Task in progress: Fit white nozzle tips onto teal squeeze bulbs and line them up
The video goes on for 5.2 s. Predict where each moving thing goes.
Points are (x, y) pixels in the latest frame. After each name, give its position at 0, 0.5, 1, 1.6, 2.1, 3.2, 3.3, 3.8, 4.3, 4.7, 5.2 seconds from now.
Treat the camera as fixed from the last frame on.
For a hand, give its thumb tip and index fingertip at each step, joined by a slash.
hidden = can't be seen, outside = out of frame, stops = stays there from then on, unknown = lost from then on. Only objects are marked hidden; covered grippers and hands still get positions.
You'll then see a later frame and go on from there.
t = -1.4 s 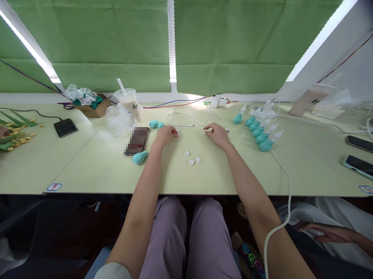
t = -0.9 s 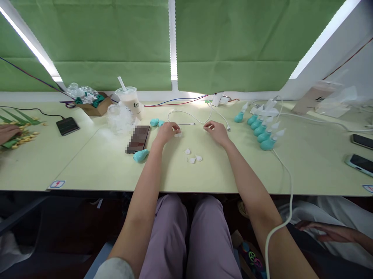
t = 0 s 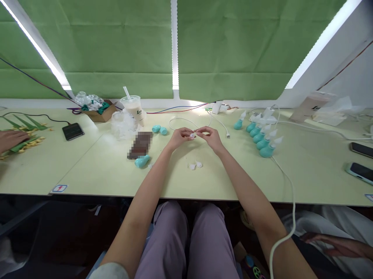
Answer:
white pointed nozzle tip: hidden hidden hidden hidden hidden (206, 140) (208, 138) (214, 142) (214, 141) (214, 141) hidden
white round nozzle collar: (193, 136) (193, 135) (195, 136) (196, 139) (196, 139) (180, 140) (180, 140) (180, 140) (180, 140) (183, 136) (196, 135)
left hand: (196, 139)/(194, 133) (197, 138)/(193, 135) (198, 138)/(194, 136) (200, 139)/(197, 139) (199, 139)/(196, 138) (181, 134)/(181, 134) (181, 135)/(181, 135) (180, 138)/(182, 138) (180, 142)/(179, 142) (186, 135)/(186, 135) (196, 132)/(199, 136)
right hand: (196, 132)/(197, 133) (195, 134)/(195, 134) (195, 136)/(196, 135) (197, 139)/(198, 137) (195, 138)/(197, 137) (206, 139)/(203, 139) (209, 139)/(205, 136) (214, 144)/(213, 142) (188, 152)/(186, 150) (186, 153)/(186, 154) (197, 132)/(195, 133)

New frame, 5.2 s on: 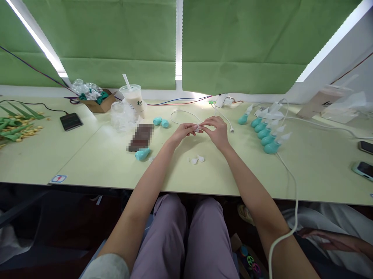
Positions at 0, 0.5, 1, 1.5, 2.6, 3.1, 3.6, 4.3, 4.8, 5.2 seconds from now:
left hand: (199, 126)/(202, 129) (200, 126)/(203, 130) (200, 125)/(202, 130) (200, 124)/(201, 128) (203, 125)/(205, 129) (200, 124)/(202, 130) (201, 125)/(201, 133) (195, 123)/(197, 122) (197, 125)/(199, 124) (200, 129)/(201, 128)
right hand: (200, 125)/(198, 126) (200, 125)/(197, 124) (199, 126)/(198, 124) (199, 125)/(197, 122) (201, 124)/(199, 121) (201, 124)/(197, 121) (199, 126)/(198, 122) (214, 138)/(214, 131) (208, 127)/(209, 119) (206, 126)/(208, 122)

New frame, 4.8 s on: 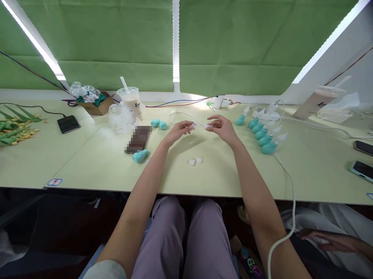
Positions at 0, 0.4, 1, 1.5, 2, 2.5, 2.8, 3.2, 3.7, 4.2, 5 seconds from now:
teal squeeze bulb: (140, 156) (140, 156) (140, 156) (140, 156) (140, 156) (140, 156) (140, 156) (140, 156) (140, 156) (142, 155) (188, 129)
white pointed nozzle tip: (209, 127) (205, 125) (202, 130) (203, 133) (205, 136) (204, 138) (204, 138) (203, 133) (205, 129) (203, 130) (206, 128)
white round nozzle collar: (193, 126) (196, 129) (196, 132) (199, 135) (201, 137) (201, 139) (201, 138) (200, 133) (202, 129) (201, 130) (203, 128)
left hand: (195, 127)/(197, 125) (197, 130)/(199, 129) (200, 134)/(199, 135) (201, 136)/(200, 138) (202, 138)/(200, 142) (201, 139)/(198, 144) (201, 140)/(199, 144) (202, 135)/(200, 137) (194, 132)/(194, 131) (140, 159)/(138, 153) (190, 133)/(191, 126)
right hand: (205, 128)/(206, 121) (203, 128)/(205, 124) (200, 132)/(204, 131) (201, 135)/(206, 134) (203, 137)/(208, 137) (201, 140)/(206, 138) (201, 140)/(205, 138) (199, 136)/(199, 132) (201, 132)/(200, 125) (202, 130)/(196, 127) (203, 127)/(201, 125)

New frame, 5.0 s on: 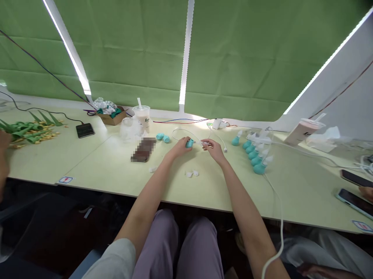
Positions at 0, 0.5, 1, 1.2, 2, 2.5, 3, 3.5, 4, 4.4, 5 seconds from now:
teal squeeze bulb: (189, 143) (192, 146) (193, 146) (193, 148) (194, 149) (195, 149) (196, 144) (206, 144) (206, 145) stops
white pointed nozzle tip: (205, 144) (204, 144) (205, 145) (204, 147) (203, 150) (204, 150) (198, 134) (209, 134) (210, 132) (209, 132) (219, 145)
white round nozzle collar: (203, 144) (202, 144) (202, 145) (202, 147) (200, 150) (201, 150) (198, 138) (208, 138) (209, 137) (208, 136) (215, 145)
left hand: (191, 147)/(193, 141) (196, 149)/(196, 145) (198, 148)/(197, 145) (198, 149)/(197, 146) (199, 150)/(196, 150) (201, 151)/(197, 151) (193, 137)/(199, 139) (173, 132)/(180, 135) (175, 131)/(181, 137) (179, 132)/(184, 138) (178, 133)/(183, 138)
right hand: (203, 143)/(201, 141) (201, 144)/(200, 142) (201, 146)/(200, 143) (200, 148)/(199, 146) (200, 149)/(198, 147) (200, 149)/(199, 147) (193, 146)/(193, 136) (204, 142)/(202, 145) (205, 143)/(202, 143) (206, 143)/(203, 144) (208, 144)/(207, 142)

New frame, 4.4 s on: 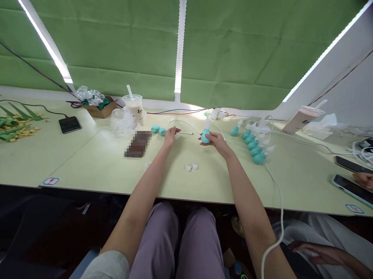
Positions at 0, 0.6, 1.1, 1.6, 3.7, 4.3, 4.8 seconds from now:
teal squeeze bulb: (205, 137) (208, 138) (215, 134) (218, 135) (237, 136) stops
white pointed nozzle tip: (207, 123) (219, 137) (225, 121) (226, 122) (244, 124) hidden hidden
white round nozzle collar: (207, 128) (215, 137) (221, 125) (223, 126) (242, 128) hidden hidden
left hand: (175, 124)/(180, 131) (174, 126)/(180, 131) (176, 127)/(181, 131) (178, 128)/(183, 132) (180, 131)/(184, 134) (174, 127)/(178, 129) (176, 129)/(180, 131)
right hand: (205, 135)/(201, 136) (208, 136)/(205, 135) (215, 130)/(213, 131) (215, 131)/(215, 131) (237, 125)/(251, 117) (194, 158)/(189, 152) (195, 170)/(193, 166)

